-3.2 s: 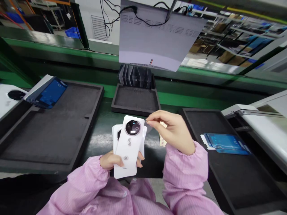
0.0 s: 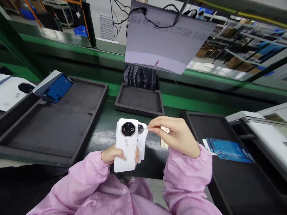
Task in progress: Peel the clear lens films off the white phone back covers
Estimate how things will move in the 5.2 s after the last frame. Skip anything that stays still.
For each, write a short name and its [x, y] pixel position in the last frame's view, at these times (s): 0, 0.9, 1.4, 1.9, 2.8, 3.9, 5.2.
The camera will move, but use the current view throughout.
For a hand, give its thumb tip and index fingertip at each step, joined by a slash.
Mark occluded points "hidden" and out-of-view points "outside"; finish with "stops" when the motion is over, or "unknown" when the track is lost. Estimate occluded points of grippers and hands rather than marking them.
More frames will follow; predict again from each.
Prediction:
stack of white phone back covers: [126, 145] [126, 148] [125, 150] [125, 151] [125, 150] [126, 148] [138, 138]
white phone back cover: [126, 145] [126, 148] [165, 117] hidden hidden hidden hidden
left hand: [123, 160]/[138, 155] [125, 161]/[140, 158] [123, 161]/[140, 146] [125, 162]/[138, 155] [126, 157]/[136, 159] [126, 155]/[139, 156] [127, 144]/[127, 129]
right hand: [152, 128]/[148, 132] [132, 131]/[131, 123] [179, 106]/[176, 106] [136, 123]/[135, 123] [134, 146]/[136, 150] [146, 124]/[142, 127] [143, 120]/[142, 120]

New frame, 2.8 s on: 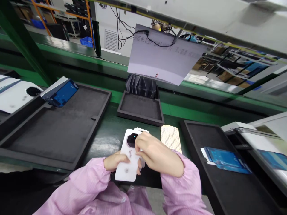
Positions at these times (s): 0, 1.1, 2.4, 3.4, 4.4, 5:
stack of white phone back covers: [128, 155] [130, 153] [140, 144] [138, 150] [137, 164] [54, 91]
left hand: [129, 162]/[140, 164] [130, 160]/[142, 162] [130, 150]/[130, 135] [130, 156]/[127, 140] [124, 170]/[126, 161] [50, 96]/[43, 91]
right hand: [138, 151]/[140, 155] [150, 130]/[146, 133] [146, 127]/[144, 127] [148, 150]/[150, 141] [144, 165]/[147, 154] [114, 135]/[115, 131]

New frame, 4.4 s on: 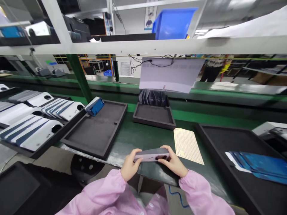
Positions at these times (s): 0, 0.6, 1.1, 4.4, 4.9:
stack of white phone back covers: [152, 156] [94, 101] [95, 105] hidden [95, 104]
stack of white covers with blue undersides: [259, 165] [259, 165] [259, 165] [235, 143] [236, 138]
left hand: [141, 158]/[142, 152] [94, 105]/[90, 103] [98, 108]/[94, 106] unknown
right hand: [159, 159]/[160, 149] [132, 131]/[132, 129] [133, 131]/[133, 132] [257, 136]/[262, 139] [248, 125]/[253, 128]

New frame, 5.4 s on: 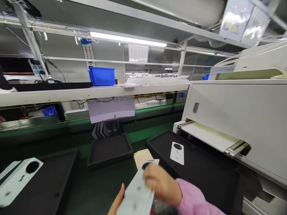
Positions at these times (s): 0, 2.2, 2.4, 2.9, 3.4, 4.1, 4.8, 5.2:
stack of white covers with blue undersides: [138, 191] [103, 202] [101, 203] [92, 191] [97, 193] [99, 192] [98, 197] [98, 196]
white phone back cover: [177, 153] [172, 146] [131, 159] hidden hidden hidden hidden hidden
left hand: [126, 182]/[142, 193] [101, 188]/[101, 177] [99, 191]/[102, 178] [96, 178]/[97, 176] [103, 199]/[92, 172] [99, 189]/[102, 178] [91, 189]/[99, 183] [85, 187]/[98, 179]
right hand: [145, 183]/[146, 186] [168, 146]/[173, 144] [137, 174]/[136, 162] outside/[93, 187] outside/[96, 184] outside/[106, 182] [101, 202]/[104, 190] [103, 198]/[102, 193]

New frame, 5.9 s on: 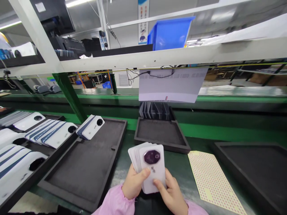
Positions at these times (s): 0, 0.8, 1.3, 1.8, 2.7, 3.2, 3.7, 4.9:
stack of white covers with blue undersides: [149, 167] [150, 170] [152, 173] [153, 174] [158, 177] [159, 176] [157, 172] [160, 178]
white phone back cover: hidden hidden hidden hidden hidden [174, 159] [196, 131] [173, 139]
left hand: [148, 169]/[148, 159] [148, 164]/[144, 152] [146, 167]/[149, 159] [148, 168]/[150, 163] [157, 172]/[160, 171] [155, 173]/[156, 168] [152, 169]/[154, 163] [157, 163]/[158, 159]
right hand: [155, 179]/[153, 167] [164, 181]/[154, 172] [162, 186]/[153, 173] [167, 182]/[159, 173] [180, 165]/[178, 160] [190, 145]/[187, 150] [219, 117]/[211, 121] [165, 159]/[162, 152]

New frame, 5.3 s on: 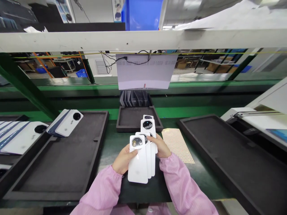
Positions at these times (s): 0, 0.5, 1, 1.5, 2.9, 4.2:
stack of white covers with blue undersides: [141, 157] [139, 155] [134, 147] [133, 145] [128, 152] [141, 162]
left hand: [139, 150]/[140, 145] [136, 146]/[136, 141] [128, 142]/[128, 137] [130, 144]/[128, 138] [129, 149]/[136, 144] [140, 156]/[150, 164]
right hand: [146, 136]/[146, 133] [146, 135]/[141, 135] [151, 135]/[146, 136] [140, 147]/[136, 143] [142, 176]/[133, 176] [151, 145]/[152, 144]

